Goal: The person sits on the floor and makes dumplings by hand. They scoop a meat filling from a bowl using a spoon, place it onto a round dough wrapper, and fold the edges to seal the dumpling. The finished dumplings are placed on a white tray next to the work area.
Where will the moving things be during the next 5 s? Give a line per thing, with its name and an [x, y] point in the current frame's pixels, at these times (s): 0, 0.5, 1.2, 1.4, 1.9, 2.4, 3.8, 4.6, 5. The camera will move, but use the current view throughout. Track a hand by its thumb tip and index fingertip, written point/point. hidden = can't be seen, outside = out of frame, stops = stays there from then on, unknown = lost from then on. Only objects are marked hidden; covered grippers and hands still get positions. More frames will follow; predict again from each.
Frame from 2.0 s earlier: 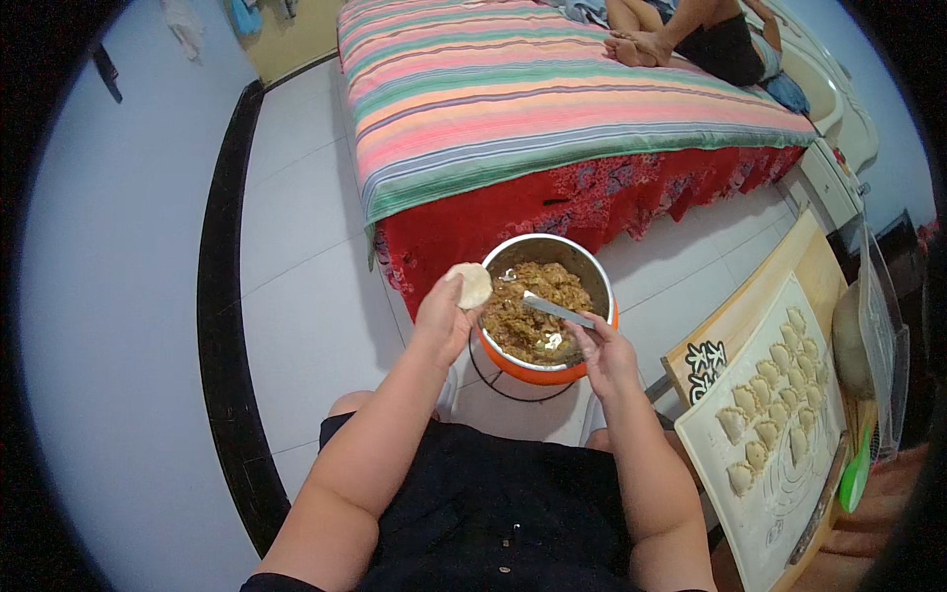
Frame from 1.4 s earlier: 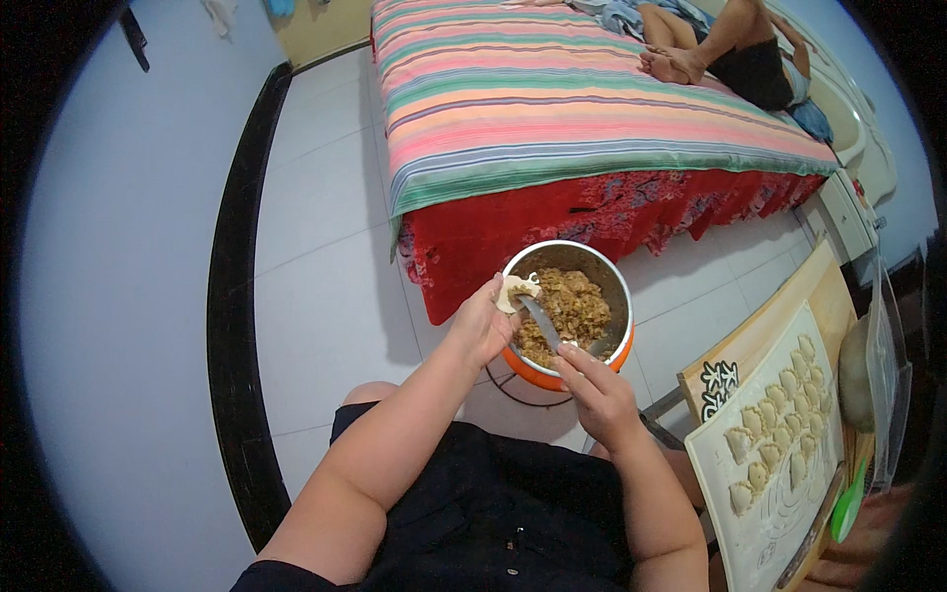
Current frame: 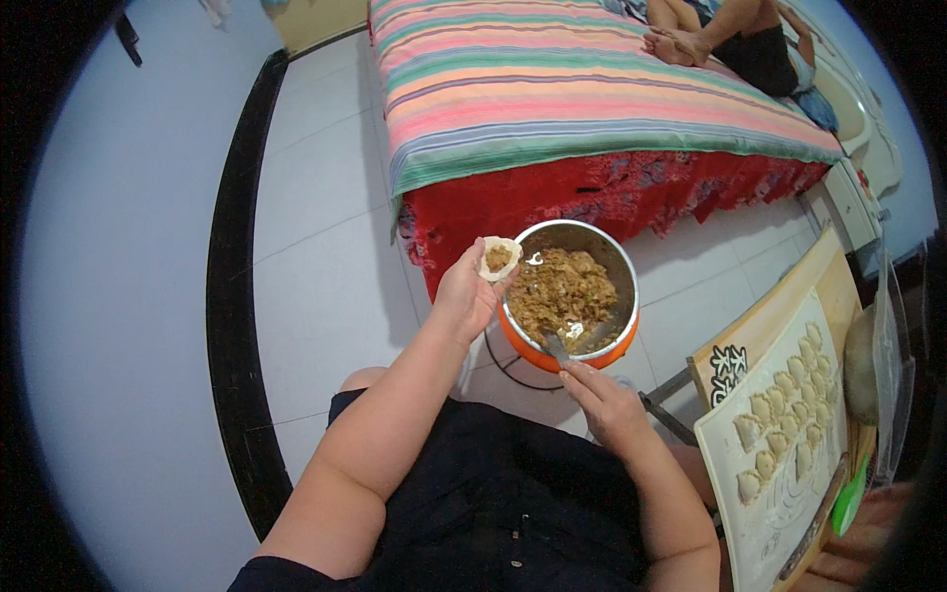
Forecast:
round dough dumpling wrapper: [499, 258] [502, 259] [501, 260] [503, 260] [497, 263] [532, 285] [528, 278] [533, 284] [536, 284]
flat metal filling spoon: [558, 349] [562, 324] [556, 348] [579, 343] [589, 322] [580, 298] [588, 290] [575, 303] [589, 294]
left hand: [476, 240]/[500, 241] [479, 241]/[503, 242] [478, 240]/[502, 242] [479, 241]/[503, 241] [477, 243]/[502, 245] [510, 257]/[540, 263] [505, 255]/[534, 259] [515, 255]/[549, 262] [515, 255]/[543, 260]
right hand: [585, 396]/[567, 375] [581, 343]/[576, 329] [577, 364]/[570, 353] [608, 340]/[592, 343] [625, 331]/[610, 326] [617, 340]/[605, 321] [615, 336]/[610, 333] [615, 339]/[608, 329] [627, 333]/[623, 326]

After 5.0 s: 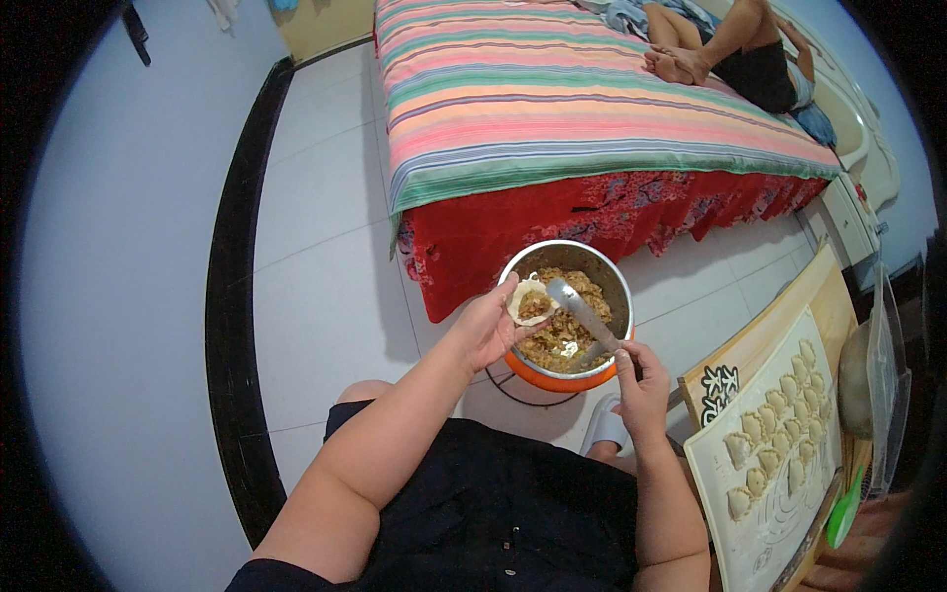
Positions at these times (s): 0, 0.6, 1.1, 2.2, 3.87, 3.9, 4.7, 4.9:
round dough dumpling wrapper: [531, 303] [537, 302] [520, 296] [576, 331] [568, 359] stops
flat metal filling spoon: [583, 314] [563, 333] [587, 313] hidden hidden hidden hidden hidden
left hand: [510, 274]/[539, 280] [514, 274]/[546, 282] [498, 273]/[529, 278] [543, 305]/[584, 309] [578, 353]/[589, 354] [578, 354]/[588, 355] [581, 381]/[590, 330] [579, 378]/[590, 347]
right hand: [620, 353]/[616, 346] [604, 360]/[604, 353] [621, 351]/[616, 345] [587, 375]/[582, 354] [585, 374]/[586, 363] [585, 373]/[585, 361] [596, 360]/[599, 353] [602, 357]/[606, 351]

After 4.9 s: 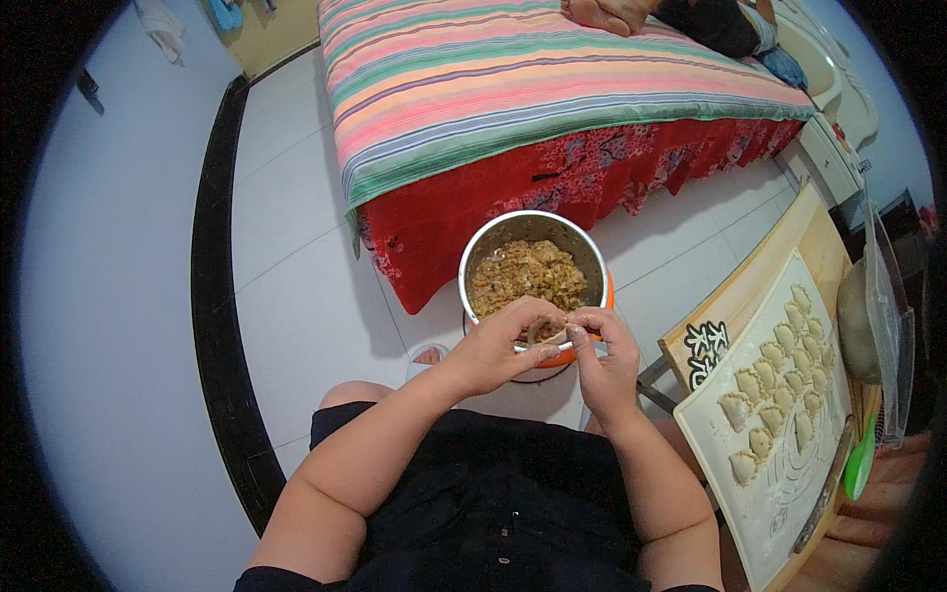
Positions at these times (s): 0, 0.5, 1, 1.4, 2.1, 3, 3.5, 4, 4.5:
round dough dumpling wrapper: [545, 333] [546, 333] [541, 314] [540, 322] [541, 327] [540, 332] [539, 337] [549, 338] [550, 340]
left hand: [552, 353]/[559, 319] [558, 347]/[561, 314] [533, 332]/[542, 289] [532, 339]/[546, 294] [531, 343]/[550, 299] [536, 350]/[556, 306] [539, 351]/[551, 310] [545, 355]/[549, 334] [548, 356]/[554, 339]
right hand: [574, 328]/[577, 321] [573, 330]/[578, 316] [570, 328]/[567, 310] [567, 336]/[565, 323] [570, 344]/[568, 325] [566, 348]/[567, 333] [567, 348]/[567, 332] [577, 344]/[571, 324] [568, 348]/[568, 330]

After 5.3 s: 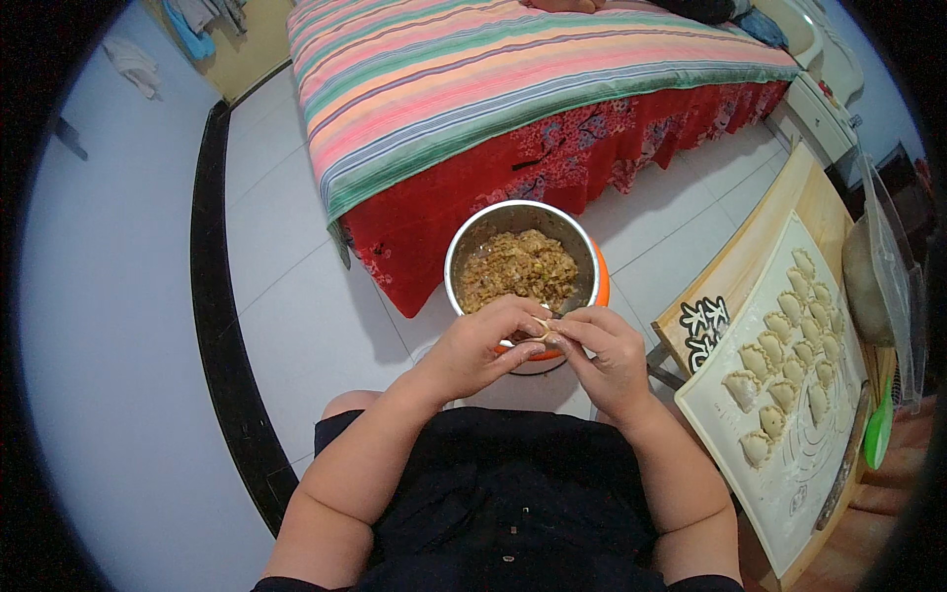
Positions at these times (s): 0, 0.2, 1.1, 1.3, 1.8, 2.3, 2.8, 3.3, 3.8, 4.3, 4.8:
left hand: [538, 352]/[542, 332] [543, 353]/[548, 291] [541, 344]/[546, 291] [540, 337]/[548, 308] [541, 333]/[552, 312] [535, 323]/[553, 324] [538, 325]/[554, 325] [541, 328]/[554, 319] [547, 333]/[560, 321] [541, 327]/[558, 325] [531, 317]/[550, 316]
right hand: [561, 338]/[556, 321] [563, 333]/[567, 321] [561, 334]/[560, 317] [562, 331]/[565, 317] [568, 326]/[568, 302] [563, 331]/[560, 316] [564, 332]/[568, 314] [562, 332]/[558, 316] [562, 337]/[562, 320] [566, 327]/[568, 304] [566, 310]/[570, 286]

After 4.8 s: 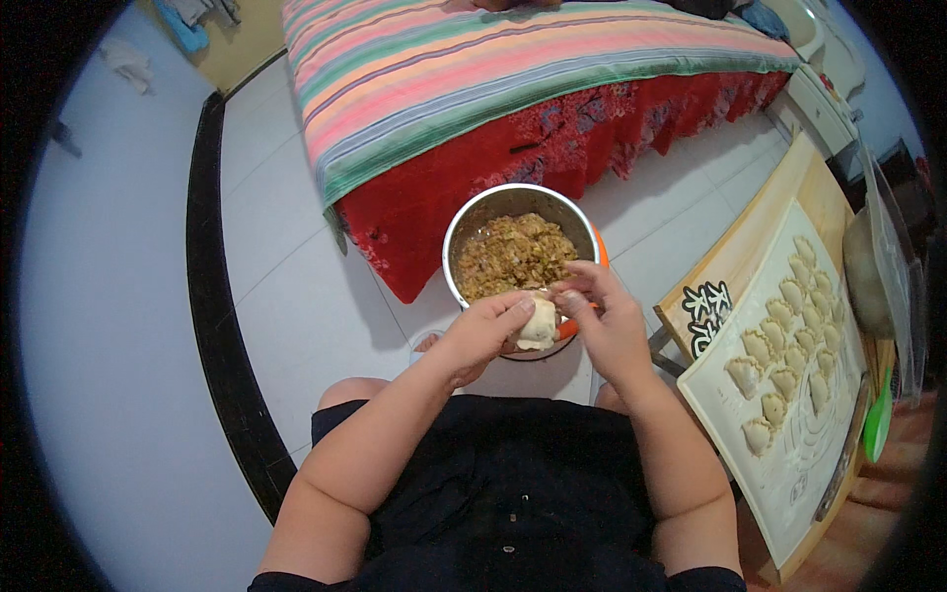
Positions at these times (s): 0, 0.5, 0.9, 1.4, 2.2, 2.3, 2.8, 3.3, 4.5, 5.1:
round dough dumpling wrapper: [539, 321] [525, 308] [537, 310] [543, 327] [543, 327] [543, 327] [545, 323] [547, 318] [535, 307] [534, 306]
left hand: [530, 300]/[550, 299] [515, 284]/[537, 287] [528, 296]/[544, 295] [543, 314]/[557, 306] [534, 302]/[550, 298] [536, 303]/[553, 296] [541, 306]/[553, 289] [542, 312]/[548, 283] stops
right hand: [566, 292]/[570, 268] [551, 309]/[547, 275] [562, 307]/[562, 270] [556, 310]/[559, 271] [559, 306]/[564, 262] [558, 310]/[562, 267] [562, 309]/[563, 262] [565, 305]/[566, 260] [564, 303]/[562, 262] [564, 304]/[572, 260]

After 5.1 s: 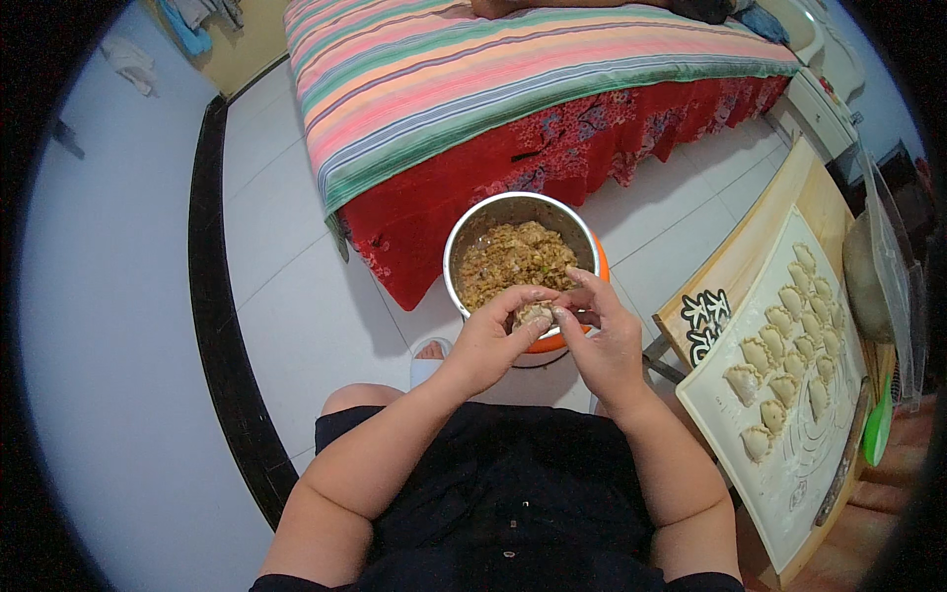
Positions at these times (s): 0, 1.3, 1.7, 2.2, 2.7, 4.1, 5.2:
left hand: [548, 322]/[550, 294] [536, 337]/[540, 265] [534, 337]/[539, 267] [542, 339]/[544, 274] [529, 334]/[537, 272] [517, 278]/[543, 278] [502, 273]/[535, 274]
right hand: [563, 314]/[572, 270] [556, 315]/[563, 279] [562, 312]/[564, 286] [557, 321]/[549, 298] [570, 312]/[566, 281] [559, 331]/[554, 287] [557, 329]/[550, 295]

